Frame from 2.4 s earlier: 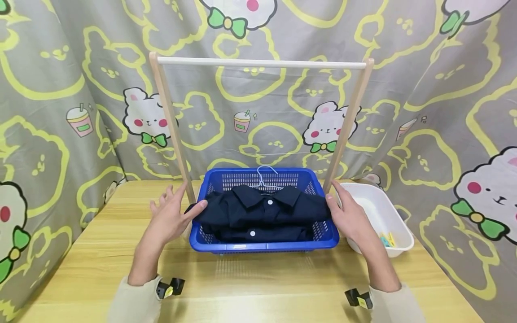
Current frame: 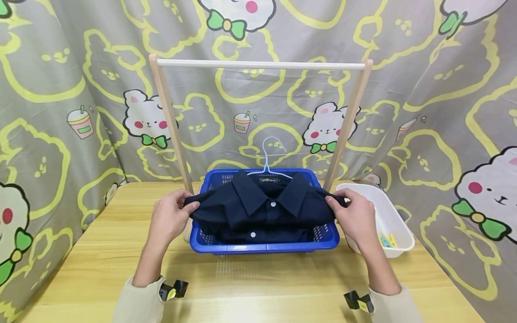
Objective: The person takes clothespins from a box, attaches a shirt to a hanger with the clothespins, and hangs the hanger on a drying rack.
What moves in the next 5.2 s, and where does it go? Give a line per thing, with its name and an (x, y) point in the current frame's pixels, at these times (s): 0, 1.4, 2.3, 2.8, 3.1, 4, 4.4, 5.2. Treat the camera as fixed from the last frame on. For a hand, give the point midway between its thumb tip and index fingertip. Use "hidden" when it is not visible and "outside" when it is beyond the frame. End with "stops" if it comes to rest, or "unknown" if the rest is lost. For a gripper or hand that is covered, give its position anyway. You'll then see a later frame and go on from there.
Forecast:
left hand: (194, 202) (196, 204) (198, 190) (199, 194) (202, 194) (208, 200) (209, 199) (208, 208)
right hand: (332, 198) (333, 200) (337, 194) (336, 192) (335, 192) (338, 192) stops

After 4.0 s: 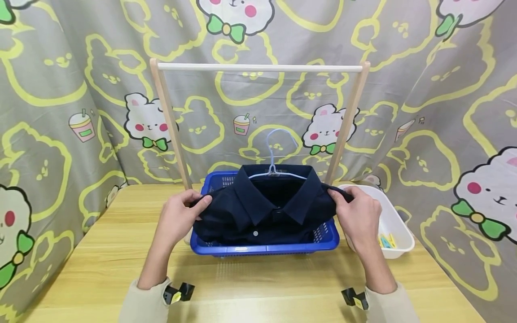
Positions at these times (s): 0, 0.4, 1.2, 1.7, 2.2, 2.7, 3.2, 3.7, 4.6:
left hand: (208, 202) (209, 201) (208, 209) (207, 204) (207, 204) (208, 205) (207, 204) (212, 211) (210, 210)

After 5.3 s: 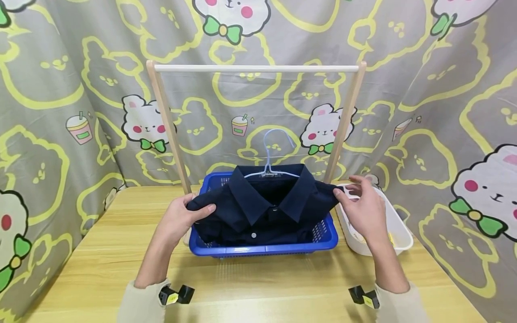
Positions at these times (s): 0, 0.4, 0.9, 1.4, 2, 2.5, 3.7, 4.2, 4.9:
red clothespin: hidden (350, 221) (350, 221) hidden hidden hidden (358, 214) (358, 212) (356, 204)
right hand: (346, 183) (364, 182) (358, 196) (353, 209) (351, 220) (354, 225) (360, 205) (361, 201) (359, 193)

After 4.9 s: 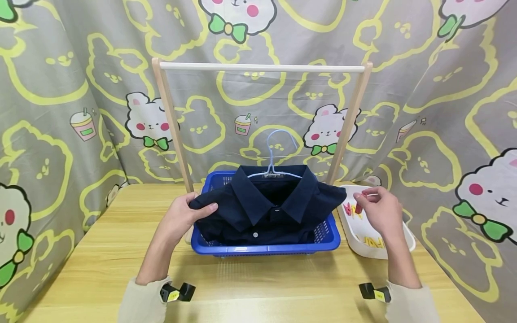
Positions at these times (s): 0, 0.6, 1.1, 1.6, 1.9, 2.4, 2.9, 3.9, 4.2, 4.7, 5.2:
red clothespin: (359, 205) (347, 200) (329, 202) (304, 188) (285, 177) (250, 176) (222, 176) (219, 183) (221, 183) stops
right hand: (362, 194) (354, 188) (333, 189) (307, 176) (285, 167) (245, 172) (215, 171) (209, 174) (211, 174) (214, 177) (216, 178)

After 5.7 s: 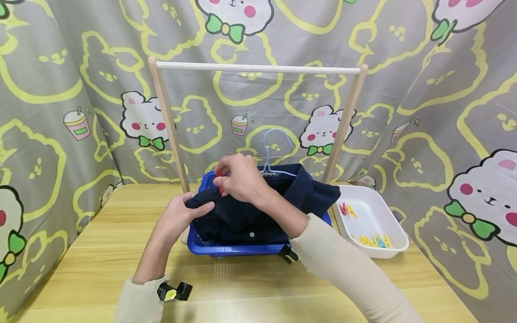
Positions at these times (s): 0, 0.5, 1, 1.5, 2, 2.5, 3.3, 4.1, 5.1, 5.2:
right hand: (213, 178) (215, 172) (226, 163) (258, 163) (295, 170) (328, 176) (337, 176) (354, 179) (354, 214) (354, 218)

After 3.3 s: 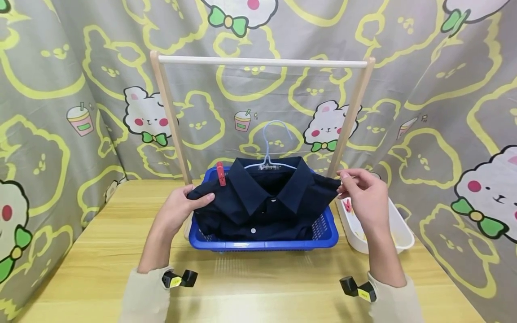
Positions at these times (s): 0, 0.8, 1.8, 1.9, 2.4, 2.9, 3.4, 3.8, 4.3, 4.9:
yellow clothespin: (366, 238) (366, 238) (366, 238) (366, 238) hidden hidden hidden (363, 234) (362, 227) (357, 221)
right hand: (342, 174) (359, 176) (358, 211) (359, 215) (364, 231) (366, 234) (366, 234) (365, 230) (366, 221) (365, 218)

